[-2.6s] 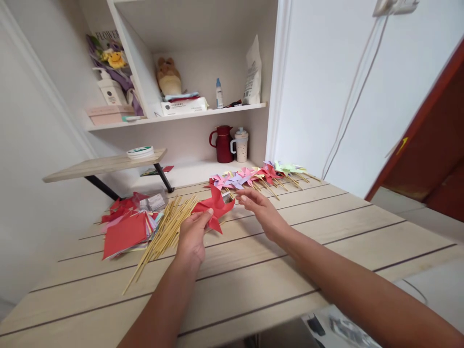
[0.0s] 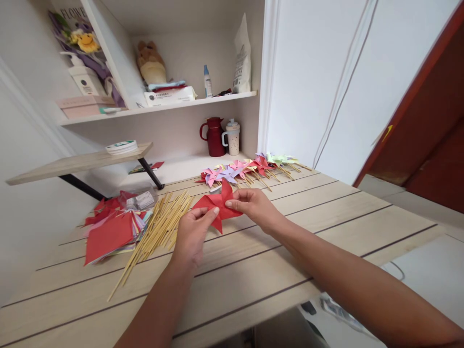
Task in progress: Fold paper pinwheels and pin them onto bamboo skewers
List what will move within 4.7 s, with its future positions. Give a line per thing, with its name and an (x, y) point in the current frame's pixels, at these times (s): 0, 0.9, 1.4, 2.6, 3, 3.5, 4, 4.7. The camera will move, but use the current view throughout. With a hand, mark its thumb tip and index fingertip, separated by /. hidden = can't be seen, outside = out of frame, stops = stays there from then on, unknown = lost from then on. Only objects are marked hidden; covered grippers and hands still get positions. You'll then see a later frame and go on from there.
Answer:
red paper pinwheel: (220, 206) (212, 207) (218, 207) (219, 209) (221, 209) (224, 211) (225, 214) (223, 209)
left hand: (222, 207)/(218, 210) (213, 204)/(210, 206) (220, 208)/(214, 209) (220, 208)/(217, 211) (221, 210)/(221, 214) (223, 213)/(225, 217) (225, 213)/(227, 214) (221, 211)/(217, 215)
right hand: (224, 203)/(233, 208) (229, 198)/(223, 183) (227, 202)/(224, 200) (235, 190)/(227, 186) (234, 200)/(230, 199) (241, 189)/(232, 190) (234, 205)/(235, 207) (239, 188)/(237, 176)

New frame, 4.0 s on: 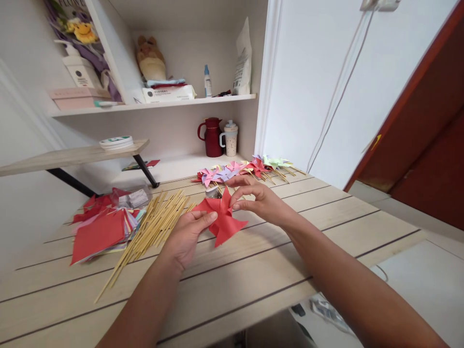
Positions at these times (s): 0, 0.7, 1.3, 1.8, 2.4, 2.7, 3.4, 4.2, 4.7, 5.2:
left hand: (221, 213)/(223, 214) (217, 211)/(213, 215) (222, 212)/(220, 214) stops
right hand: (230, 206)/(232, 208) (236, 189)/(234, 177) (227, 210)/(224, 190) (225, 212)/(224, 208) (223, 209)/(229, 213) (222, 209)/(229, 212) (223, 207)/(231, 206) stops

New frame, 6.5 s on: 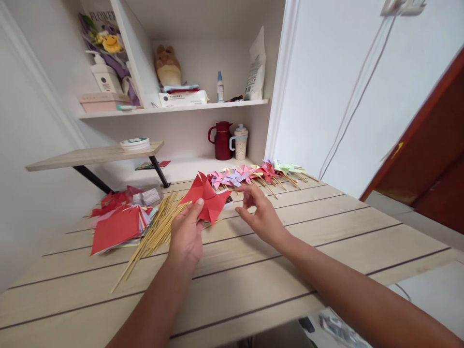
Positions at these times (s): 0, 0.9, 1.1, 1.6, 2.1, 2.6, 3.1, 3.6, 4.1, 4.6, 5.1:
red paper pinwheel: (207, 199) (211, 201) (215, 198) (217, 197) (218, 198) (220, 198) (229, 205) (233, 208) (232, 212) (210, 203) (216, 198)
left hand: (208, 198)/(203, 201) (213, 201)/(209, 203) (218, 203)/(214, 206) (220, 204)/(217, 205) (221, 204)/(218, 204) (220, 206)/(218, 206) (228, 210)/(226, 212) (231, 210)/(228, 212) (232, 211)/(227, 211) (211, 201)/(208, 202) (220, 203)/(218, 204)
right hand: (238, 207)/(235, 191) (227, 217)/(221, 214) (230, 210)/(226, 213) (228, 206)/(231, 211) (231, 207)/(236, 214) (229, 208)/(239, 217) (236, 208)/(231, 191) (234, 208)/(235, 206) (237, 204)/(235, 189) (226, 221)/(222, 206) (225, 213)/(226, 217)

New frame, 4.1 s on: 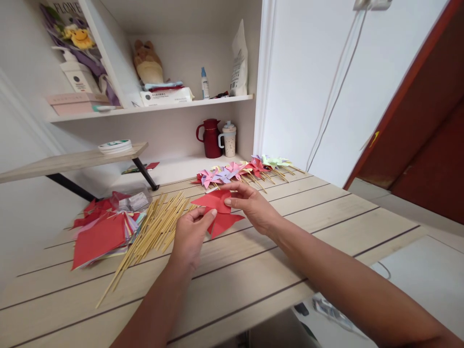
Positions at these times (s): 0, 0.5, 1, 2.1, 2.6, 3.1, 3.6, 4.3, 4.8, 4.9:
red paper pinwheel: (220, 211) (197, 203) (202, 198) (207, 198) (207, 203) (215, 205) stops
left hand: (219, 210)/(215, 210) (197, 202)/(195, 203) (206, 203)/(205, 204) (208, 205)/(206, 208) (205, 205)/(204, 208) (215, 207)/(211, 207) (212, 202)/(219, 206) (221, 211)/(220, 212) (220, 208)/(212, 208) (219, 208)/(214, 209)
right hand: (223, 202)/(222, 187) (215, 221)/(209, 206) (212, 213)/(214, 217) (214, 207)/(223, 214) (219, 202)/(226, 177) (218, 207)/(221, 204) (220, 201)/(228, 206) (220, 204)/(225, 204) (218, 206)/(223, 205) (216, 208)/(221, 207)

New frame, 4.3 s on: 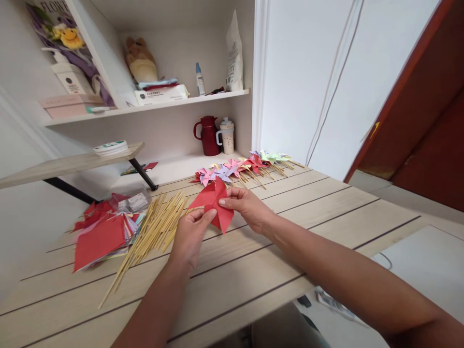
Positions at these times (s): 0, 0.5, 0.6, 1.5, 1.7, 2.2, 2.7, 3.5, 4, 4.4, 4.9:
red paper pinwheel: (216, 204) (217, 204) (216, 205) (196, 206) (197, 205) (201, 203) (203, 203) (206, 204) (206, 203) (204, 205) (210, 206)
left hand: (219, 209)/(218, 211) (218, 207)/(210, 206) (217, 206)/(212, 208) (199, 203)/(195, 209) (201, 204)/(199, 208) (203, 203)/(202, 206) (206, 204)/(204, 205) (209, 204)/(206, 206) (210, 205)/(206, 206) (206, 203)/(203, 205) (213, 207)/(209, 208)
right hand: (217, 203)/(223, 202) (216, 205)/(221, 203) (214, 207)/(219, 205) (207, 218)/(208, 217) (208, 213)/(211, 215) (210, 209)/(217, 212) (211, 210)/(219, 214) (212, 207)/(224, 215) (209, 210)/(221, 215) (214, 203)/(216, 186) (214, 207)/(215, 208)

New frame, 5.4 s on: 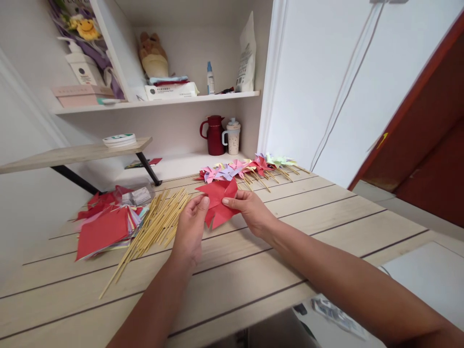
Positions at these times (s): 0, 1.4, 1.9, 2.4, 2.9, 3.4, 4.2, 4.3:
red paper pinwheel: (218, 201) (206, 199) (205, 194) (209, 192) (213, 191) (215, 192) (217, 194) (218, 194)
right hand: (220, 200)/(222, 200) (222, 201)/(225, 190) (208, 218)/(210, 213) (214, 205)/(221, 211) (216, 203)/(225, 207) (217, 206)/(228, 206) (218, 207)/(227, 182) (218, 207)/(225, 182)

